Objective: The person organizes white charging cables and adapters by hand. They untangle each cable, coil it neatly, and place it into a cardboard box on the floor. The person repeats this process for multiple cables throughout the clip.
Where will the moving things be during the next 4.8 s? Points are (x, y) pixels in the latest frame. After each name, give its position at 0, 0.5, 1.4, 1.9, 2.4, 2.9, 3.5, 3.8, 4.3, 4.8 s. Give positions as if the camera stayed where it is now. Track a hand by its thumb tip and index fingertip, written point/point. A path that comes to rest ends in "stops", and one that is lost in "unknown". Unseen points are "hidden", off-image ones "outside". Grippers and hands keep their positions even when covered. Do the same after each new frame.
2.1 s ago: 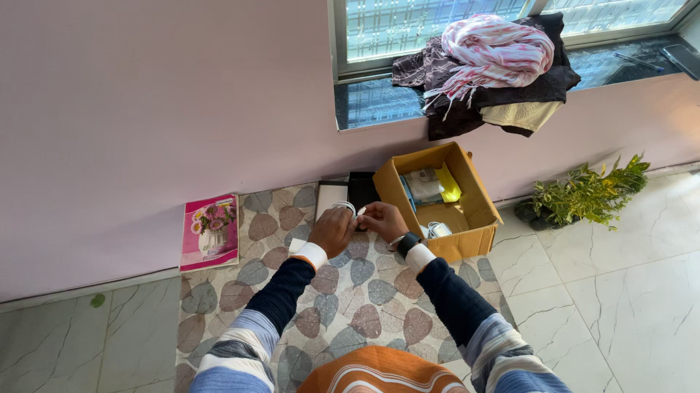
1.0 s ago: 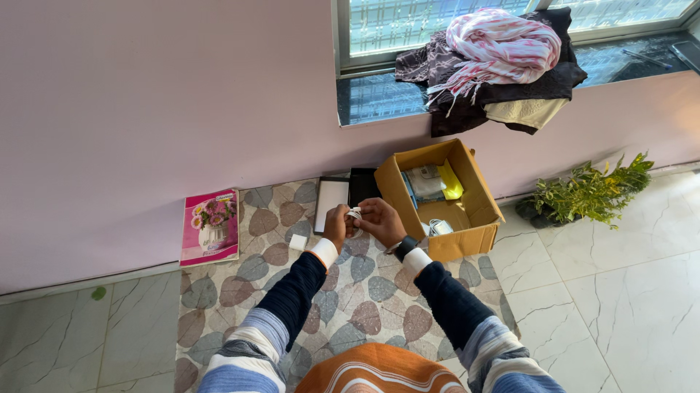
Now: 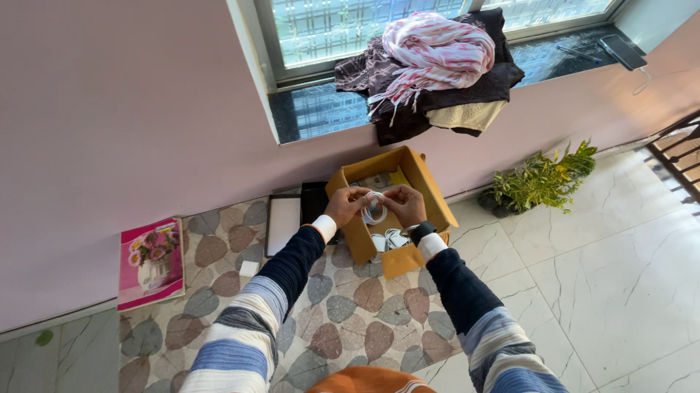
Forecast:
white charging cable: (374, 207) (395, 211) hidden hidden (413, 250) (419, 243) (416, 237) (380, 222) (432, 228) (432, 228)
left hand: (370, 198)/(372, 195) (389, 202)/(388, 196) (401, 221)/(397, 223) (405, 222)/(404, 219) (380, 194)/(376, 192) (250, 265)/(243, 260) (259, 252)/(256, 250) (247, 266)/(243, 264) (234, 288)/(231, 286) (245, 282)/(243, 279)
right hand: (382, 198)/(385, 196) (403, 193)/(407, 191) (406, 224)/(406, 220) (406, 227)/(406, 227) (412, 222)/(412, 225) (409, 218)/(408, 219) (400, 208)/(398, 205) (356, 196)/(358, 191) (256, 281)/(244, 269) (259, 283)/(247, 273)

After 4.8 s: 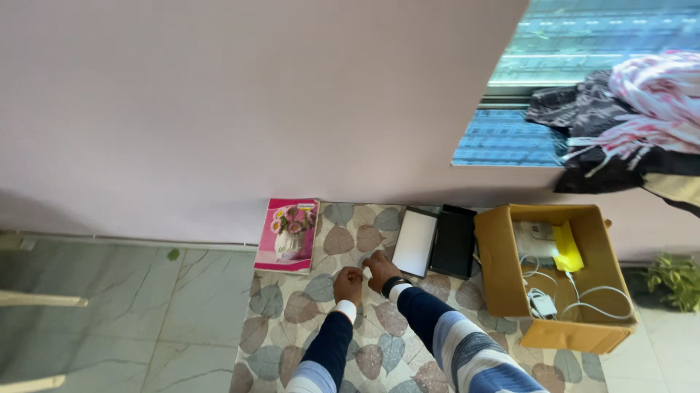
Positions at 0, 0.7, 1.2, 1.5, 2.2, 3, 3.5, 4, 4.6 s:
white charging cable: (588, 298) (588, 298) (588, 298) (593, 281) (548, 252) (505, 223) (508, 290) (479, 290) (479, 285)
white power adapter: (367, 272) (421, 288) (465, 301) (459, 299) stops
left hand: (360, 273)/(358, 269) (429, 278)/(428, 276) (529, 259)/(528, 256) (524, 260)/(525, 255) (547, 254)/(545, 248) (458, 270)/(449, 269) (435, 308)/(427, 313) (415, 289)/(423, 297) (430, 251)/(438, 253)
right hand: (373, 279)/(363, 265) (451, 318)/(449, 299) (486, 316)/(486, 301) (551, 267)/(549, 261) (557, 253)/(557, 254) (547, 226)/(537, 222) (436, 300)/(427, 272) (449, 285)/(451, 282) (443, 295)/(443, 287)

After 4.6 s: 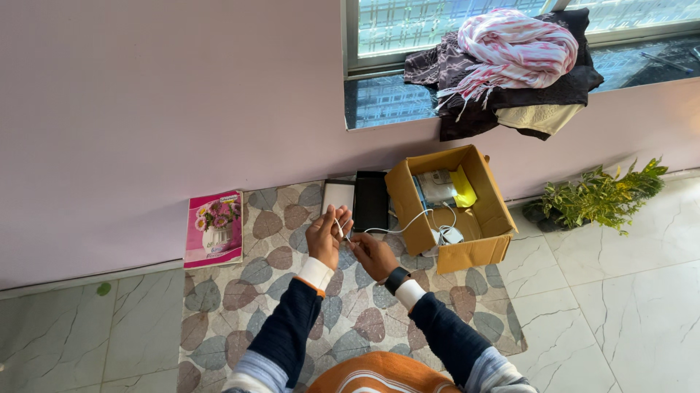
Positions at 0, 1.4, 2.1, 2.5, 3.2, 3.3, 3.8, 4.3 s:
white charging cable: (377, 230) (375, 223) (360, 208) (363, 200) (369, 220) (365, 219) (351, 225) (360, 212)
left hand: (330, 209)/(339, 211) (367, 206)/(362, 221) (355, 188)/(361, 189) (372, 211)/(370, 208) (359, 208)/(362, 219) (356, 203)/(360, 214) (345, 196)/(349, 205) (362, 220)/(365, 215)
right hand: (351, 246)/(352, 241) (376, 210)/(383, 209) (369, 224)/(361, 218) (374, 226)/(375, 223) (387, 205)/(388, 210) (386, 208)/(386, 209) (367, 248)/(365, 249) (376, 225)/(374, 221)

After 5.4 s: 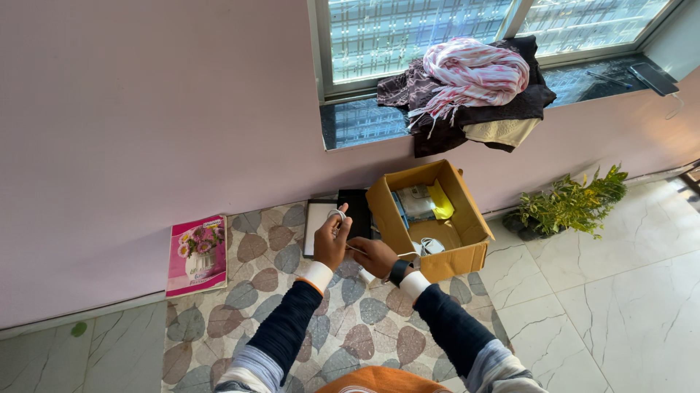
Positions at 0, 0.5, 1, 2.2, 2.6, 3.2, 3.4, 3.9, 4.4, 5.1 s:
white charging cable: (338, 218) (346, 223) (341, 229) (349, 245) (349, 237) (361, 238) (363, 239) (360, 248) (351, 255) (342, 254)
white power adapter: (366, 275) (366, 275) (366, 275) (366, 275) (366, 275) (366, 275) (366, 275) (366, 275) (367, 266) (357, 241)
left hand: (347, 218)/(347, 224) (355, 231)/(350, 236) (328, 216)/(332, 229) (341, 224)/(346, 239) (339, 220)/(346, 234) (352, 225)/(351, 226) (357, 232)/(353, 227) (356, 240)/(356, 232) (345, 249)/(345, 244) (335, 247)/(334, 243)
right hand: (352, 252)/(348, 245) (361, 237)/(366, 232) (358, 230)/(354, 226) (351, 237)/(349, 229) (353, 237)/(354, 229) (369, 230)/(370, 225) (370, 231)/(371, 226) (366, 240)/(368, 236) (368, 258)/(370, 254) (353, 250)/(367, 242)

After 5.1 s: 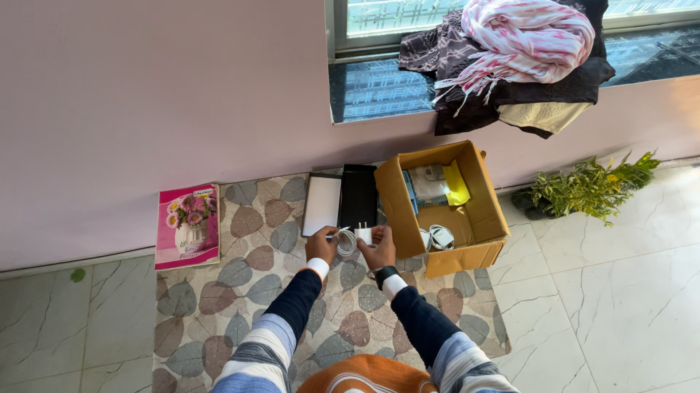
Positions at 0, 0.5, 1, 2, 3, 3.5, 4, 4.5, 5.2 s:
white charging cable: (345, 242) (358, 235) (384, 227) (443, 193) (440, 186) (443, 187) (443, 192) (436, 211) hidden
white power adapter: (363, 236) (363, 234) (389, 222) (463, 183) (448, 173) (452, 178) (453, 183) (441, 200) hidden
left hand: (338, 235)/(337, 229) (353, 231)/(352, 225) (374, 216)/(376, 210) (447, 182)/(443, 184) (434, 178)/(428, 180) (438, 180)/(432, 181) (441, 187)/(436, 174) (439, 206)/(434, 205) (444, 221)/(426, 225)
right hand: (357, 240)/(373, 231) (356, 238)/(373, 223) (389, 220)/(397, 208) (456, 186)/(458, 179) (445, 193)/(452, 193) (448, 194)/(450, 188) (452, 196)/(452, 196) (446, 203)/(455, 195) (443, 210)/(442, 210)

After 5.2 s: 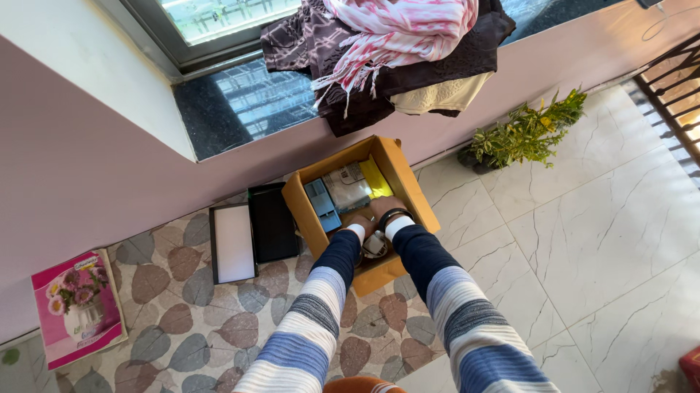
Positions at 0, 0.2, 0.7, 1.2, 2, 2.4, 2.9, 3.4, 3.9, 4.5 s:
white charging cable: (352, 260) (352, 260) (352, 260) (352, 260) (353, 258) (358, 252) (358, 229) (246, 330) (245, 317) (255, 311)
white power adapter: (351, 257) (351, 257) (351, 257) (351, 257) hidden hidden (357, 228) (256, 322) (258, 306) (285, 298)
left hand: (383, 221)/(367, 225) (381, 227)/(373, 227) (386, 236)/(370, 229) (358, 254)/(354, 235) (350, 259)/(349, 244) (355, 258)/(354, 237) (357, 234)/(350, 212) (262, 306)/(264, 300) (250, 290)/(256, 286) (252, 282)/(255, 286)
right hand: (379, 210)/(378, 209) (383, 215)/(384, 213) (383, 221)/(384, 217) (387, 220)/(383, 206) (379, 244)/(356, 222) (376, 237)/(363, 225) (372, 203)/(364, 197) (264, 328)/(253, 309) (271, 303)/(271, 281) (297, 295)/(301, 282)

